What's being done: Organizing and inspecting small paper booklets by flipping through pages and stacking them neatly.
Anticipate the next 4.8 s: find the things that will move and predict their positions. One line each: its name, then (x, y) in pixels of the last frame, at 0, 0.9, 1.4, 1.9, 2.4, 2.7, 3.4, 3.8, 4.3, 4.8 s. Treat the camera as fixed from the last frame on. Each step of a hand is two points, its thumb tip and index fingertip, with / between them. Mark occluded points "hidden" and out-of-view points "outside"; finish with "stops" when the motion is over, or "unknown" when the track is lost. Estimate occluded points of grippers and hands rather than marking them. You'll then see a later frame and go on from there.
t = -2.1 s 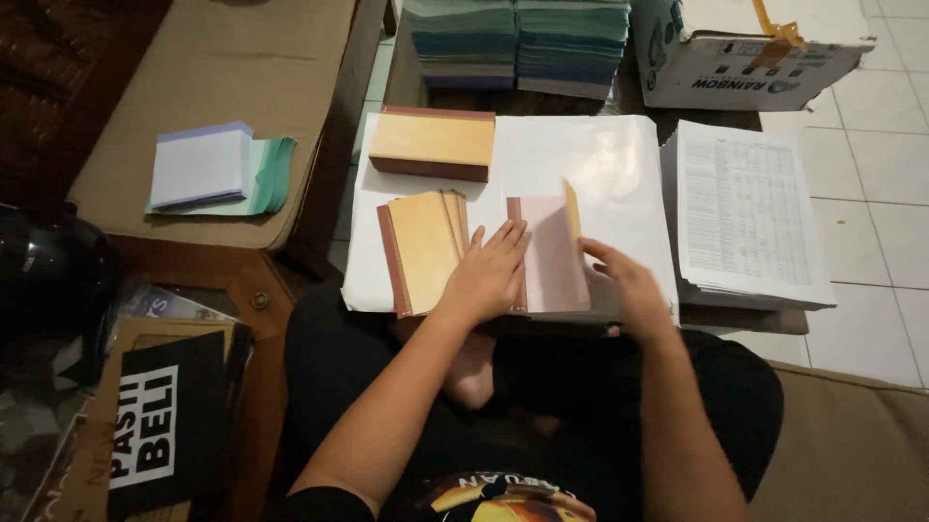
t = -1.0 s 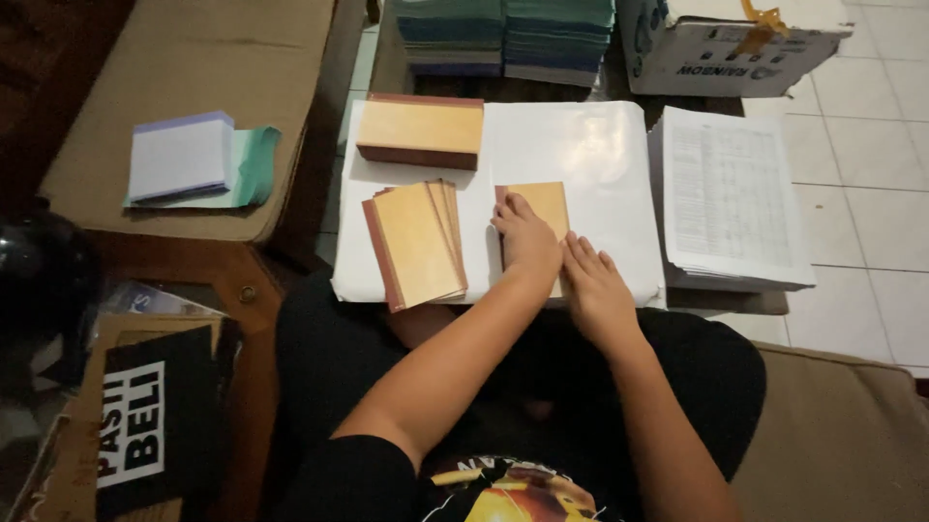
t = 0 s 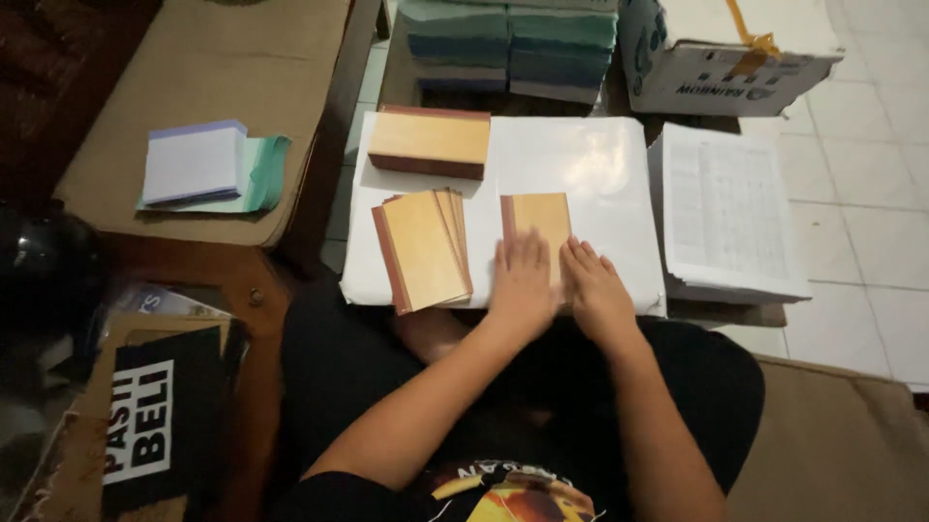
tan booklet with maroon spine: (536, 244) (490, 257) (430, 238) (430, 247) (430, 238) (429, 236) hidden hidden hidden hidden
loose pile of tan booklets: (422, 249) (422, 249) (422, 249) (422, 252) (424, 250) (422, 250) (425, 246) (425, 247) (426, 247) (477, 194)
left hand: (559, 288)/(543, 245) (508, 318)/(524, 285) (433, 280)/(394, 242) (430, 324)/(410, 264) (414, 291)/(414, 262) (410, 290)/(412, 261) (414, 309)/(409, 267) (392, 301)/(404, 278) (417, 322)/(388, 250) (382, 229)/(357, 206)
right hand: (582, 286)/(564, 247) (533, 286)/(568, 234) (466, 260)/(477, 231) (449, 248)/(468, 225) (444, 251)/(471, 234) (448, 244)/(470, 235) (434, 241)/(452, 238) (442, 244)/(469, 228) (457, 261)/(460, 234) (490, 214)/(498, 199)

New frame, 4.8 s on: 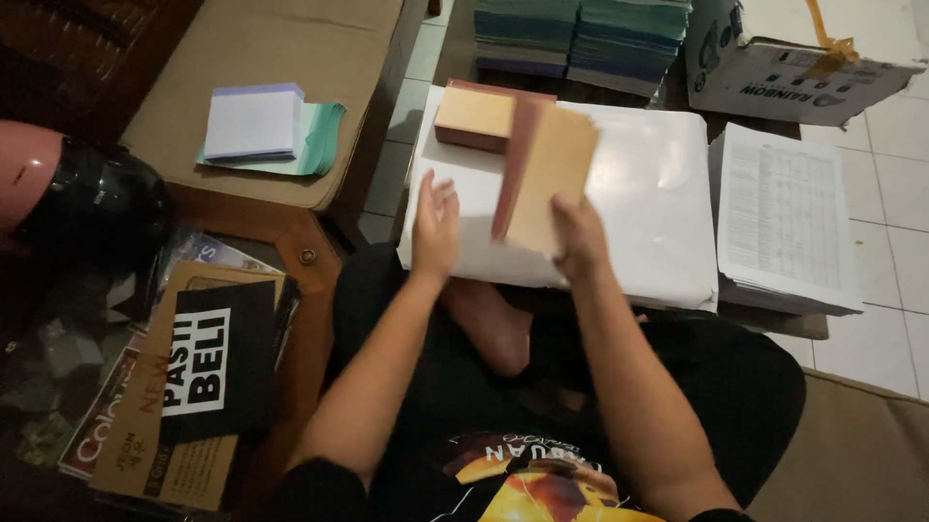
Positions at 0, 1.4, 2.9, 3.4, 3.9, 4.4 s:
loose pile of tan booklets: (546, 174) (548, 182) (618, 206) stops
thick stack of tan booklets: (479, 117) (472, 170) (421, 193) (421, 201) (420, 201) (457, 213)
thin tan booklet bundle: hidden (490, 123) (490, 123) (490, 141) (492, 144) (538, 226)
left hand: (453, 196)/(428, 171) (465, 176)/(446, 176) (375, 204)/(375, 200) (372, 216)/(377, 216) (374, 213)/(383, 216) (402, 218)/(400, 203)
right hand: (558, 195)/(564, 182) (570, 190)/(567, 190) (496, 188)/(501, 153) (511, 166)/(544, 123) (521, 168)/(534, 150) (541, 238)/(556, 225)

